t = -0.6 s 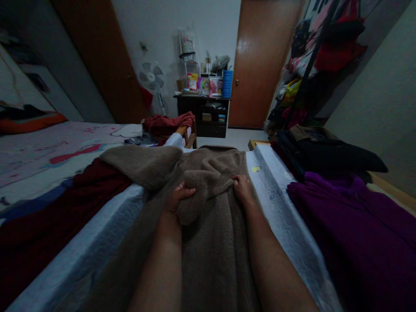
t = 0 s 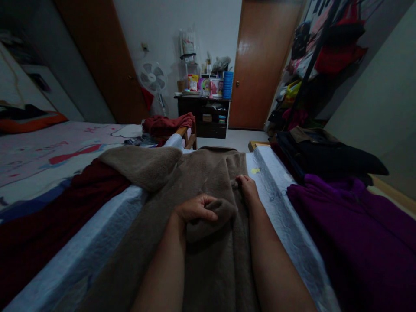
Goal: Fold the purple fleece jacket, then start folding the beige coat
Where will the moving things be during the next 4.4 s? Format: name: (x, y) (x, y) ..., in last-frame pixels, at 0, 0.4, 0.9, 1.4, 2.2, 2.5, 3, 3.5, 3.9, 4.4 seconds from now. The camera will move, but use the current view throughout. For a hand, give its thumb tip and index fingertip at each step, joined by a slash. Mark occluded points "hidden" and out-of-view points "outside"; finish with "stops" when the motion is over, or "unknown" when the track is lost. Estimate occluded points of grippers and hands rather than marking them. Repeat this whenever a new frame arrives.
beige fleece coat: (198, 227) (198, 223) (199, 223) (200, 221) (201, 222) (202, 218) (202, 217) (191, 211) (195, 212) (191, 213)
left hand: (217, 220)/(222, 213) (203, 185)/(202, 184) (206, 186)/(209, 188) unknown
right hand: (240, 176)/(236, 179) (238, 177)/(235, 178) (227, 180)/(229, 182) (239, 181)/(240, 181) (239, 172)/(238, 173) (234, 158)/(235, 161) (231, 164)/(232, 162) (232, 161)/(232, 159) (232, 159)/(231, 159) (225, 162)/(226, 155)

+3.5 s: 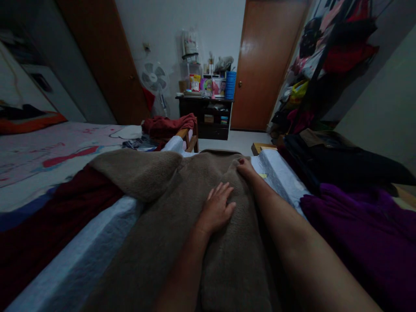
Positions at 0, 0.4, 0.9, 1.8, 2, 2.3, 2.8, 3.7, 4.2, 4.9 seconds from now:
beige fleece coat: (192, 224) (196, 224) (191, 226) (196, 228) (195, 231) (196, 236) (194, 242) (186, 263) (185, 258) (187, 262)
left hand: (232, 205)/(234, 190) (248, 232)/(242, 200) (222, 195)/(217, 182) (232, 203)/(234, 190) (235, 207)/(232, 192) (231, 207)/(232, 192) (232, 208)/(231, 192) (247, 274)/(239, 239) (242, 271)/(239, 238) (239, 275)/(241, 247)
right hand: (237, 166)/(236, 164) (236, 164)/(236, 164) (229, 168)/(231, 160) (230, 170)/(231, 165) (234, 176)/(231, 173) (234, 197)/(234, 186) (239, 265)/(241, 233) outside/(256, 282) (252, 266)/(247, 240) (251, 253)/(247, 245)

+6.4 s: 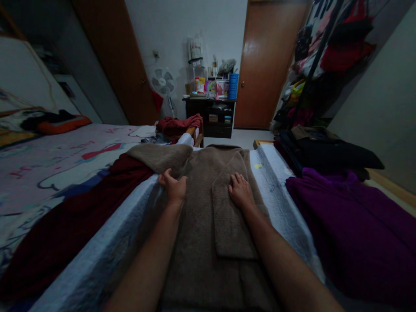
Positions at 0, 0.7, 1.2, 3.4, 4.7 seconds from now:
beige fleece coat: (198, 218) (203, 218) (209, 220) (214, 226) (234, 222)
left hand: (183, 177)/(171, 169) (198, 175)/(191, 166) (213, 184)/(217, 172) (184, 204)/(186, 195) (210, 220)/(207, 204)
right hand: (230, 185)/(232, 176) (230, 186)/(229, 176) (232, 182)/(231, 175) (272, 178)/(276, 169) unknown

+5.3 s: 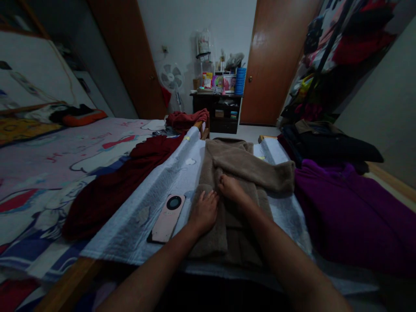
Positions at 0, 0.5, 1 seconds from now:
left hand: (215, 207)/(221, 198) (204, 191)/(193, 179) (208, 192)/(213, 181)

